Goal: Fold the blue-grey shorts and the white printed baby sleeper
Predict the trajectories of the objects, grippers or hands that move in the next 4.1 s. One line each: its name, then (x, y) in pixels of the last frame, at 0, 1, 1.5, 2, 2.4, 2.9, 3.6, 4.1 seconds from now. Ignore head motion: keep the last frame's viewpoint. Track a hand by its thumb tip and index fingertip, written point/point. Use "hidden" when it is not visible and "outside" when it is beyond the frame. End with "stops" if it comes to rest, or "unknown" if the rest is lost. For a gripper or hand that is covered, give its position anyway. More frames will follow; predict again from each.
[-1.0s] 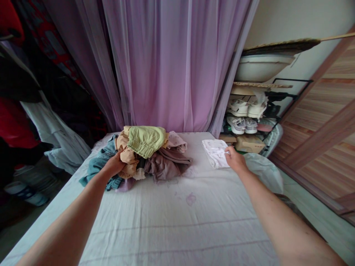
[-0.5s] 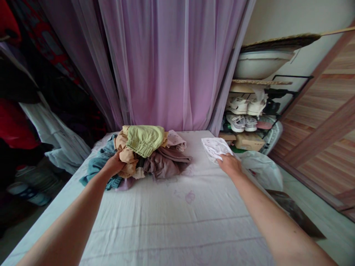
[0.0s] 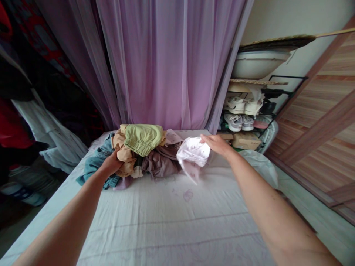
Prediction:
white printed baby sleeper: (193, 154) (190, 164) (184, 127) (158, 142) (151, 147) (151, 147) (157, 94) (178, 153)
pile of mixed clothes: (139, 153) (139, 153) (139, 153) (135, 156) (131, 159) (135, 160) (139, 130) (148, 147)
blue-grey shorts: (92, 168) (92, 168) (92, 168) (92, 168) (92, 168) (105, 180) (127, 139) (144, 150)
right hand: (199, 139)/(201, 148) (207, 146)/(208, 146) (181, 82)/(179, 81) (136, 151)/(132, 143) (161, 185)/(155, 175) (162, 177)/(164, 165) (156, 119)/(159, 114) (166, 135)/(166, 133)

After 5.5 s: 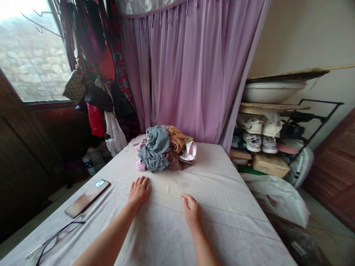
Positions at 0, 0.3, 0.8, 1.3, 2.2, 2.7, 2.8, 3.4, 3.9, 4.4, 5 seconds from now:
blue-grey shorts: (154, 160) (154, 160) (154, 160) (154, 160) (169, 194) (167, 194) (167, 194) (179, 184) (179, 186) (184, 197) (188, 208)
left hand: (148, 185)/(148, 179) (148, 187)/(148, 181) (149, 187)/(148, 181) (152, 184)/(154, 176) (162, 185)/(166, 182) (155, 206)/(157, 186) (154, 211)/(158, 188) (159, 159)/(158, 162) (157, 188)/(156, 186) (161, 206)/(164, 198) (171, 174)/(167, 174)
right hand: (184, 198)/(179, 196) (185, 199)/(179, 197) (183, 202)/(177, 201) (182, 202)/(178, 201) (197, 197)/(197, 191) (184, 208)/(183, 198) (187, 207)/(184, 198) (200, 173)/(202, 170) (194, 197)/(202, 190) unknown

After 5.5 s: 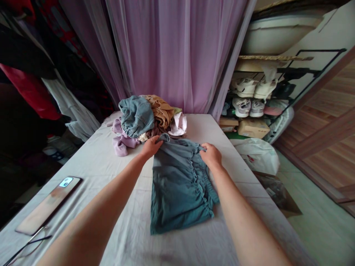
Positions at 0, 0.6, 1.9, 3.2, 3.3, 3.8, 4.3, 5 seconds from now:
blue-grey shorts: (180, 185) (179, 189) (178, 183) (174, 175) (174, 173) (154, 160) (152, 133) (157, 163)
left hand: (162, 143)/(163, 140) (146, 142)/(155, 138) (155, 139)/(155, 138) (202, 208)/(192, 190) (193, 201)/(186, 192) (144, 145)/(133, 145) (124, 101)/(128, 98) (137, 191)/(146, 179)
right hand: (201, 152)/(199, 147) (199, 159)/(198, 155) (198, 158)/(198, 153) (202, 158)/(198, 154) (203, 152)/(199, 151) (193, 144)/(189, 141) (191, 113)/(186, 108) (185, 187)/(181, 179)

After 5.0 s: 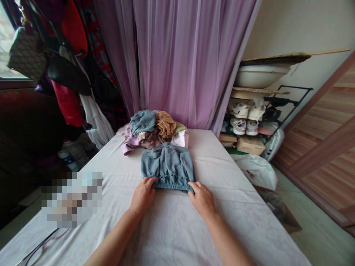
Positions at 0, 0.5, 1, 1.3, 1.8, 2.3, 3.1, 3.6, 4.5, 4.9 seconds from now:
blue-grey shorts: (168, 167) (168, 168) (167, 170) (166, 170) (173, 169) (178, 169) (179, 170) (181, 170) (180, 165) (181, 164)
left hand: (150, 190)/(158, 181) (149, 191)/(155, 186) (151, 183)/(154, 183) (150, 181)/(152, 183) (150, 181)/(152, 183) (155, 164)/(155, 165) (173, 145)/(171, 146) (183, 152)/(180, 151) (153, 153)/(153, 151) (146, 161)/(144, 163)
right hand: (192, 190)/(188, 184) (187, 188)/(189, 192) (189, 165)/(188, 166) (183, 160)/(184, 162) (214, 165)/(214, 166) (224, 168)/(224, 166) (226, 168)/(227, 165) (218, 166)/(222, 164) (219, 163)/(217, 161) (175, 174)/(174, 174)

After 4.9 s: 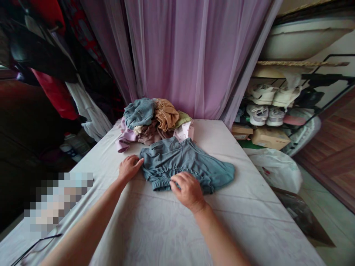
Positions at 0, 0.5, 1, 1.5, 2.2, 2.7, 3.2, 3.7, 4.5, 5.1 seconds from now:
blue-grey shorts: (182, 165) (179, 167) (179, 174) (179, 174) (178, 178) (177, 176) (173, 176) (172, 180) (169, 176) (169, 176)
left hand: (142, 159)/(141, 161) (137, 159)/(137, 159) (147, 162)/(147, 158) (144, 159)/(142, 158) (172, 149)/(170, 149) (166, 143)/(166, 143) (136, 165)/(135, 164) (130, 170)/(134, 166) (129, 166)/(125, 170) (130, 165)/(133, 161)
right hand: (174, 180)/(172, 179) (157, 185)/(158, 189) (151, 203)/(157, 207) (152, 200)/(156, 206) (191, 171)/(188, 179) (191, 172)/(188, 179) (185, 161)/(183, 162) (171, 145)/(168, 143) (169, 140)/(168, 139) (163, 148)/(161, 146)

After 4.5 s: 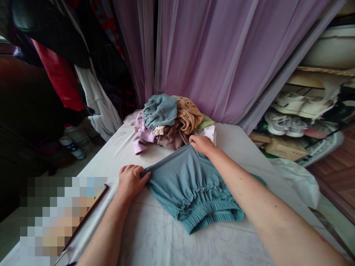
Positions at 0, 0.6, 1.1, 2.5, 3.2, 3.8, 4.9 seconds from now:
blue-grey shorts: (193, 185) (195, 186) (197, 182) (205, 189) (207, 191) stops
smartphone: (68, 219) (68, 219) (68, 219) (68, 219) (68, 219) (77, 213) (72, 198)
left hand: (150, 172)/(145, 176) (152, 171)/(154, 166) (169, 185)/(168, 170) (188, 229)/(188, 228) (186, 233)/(185, 229) (100, 200)/(83, 200) (80, 188)/(85, 178)
right hand: (192, 144)/(190, 142) (189, 154)/(185, 151) (190, 209)/(186, 198) (246, 226)/(233, 220) (242, 229)/(235, 225) (238, 227)/(231, 223) (237, 227)/(230, 221)

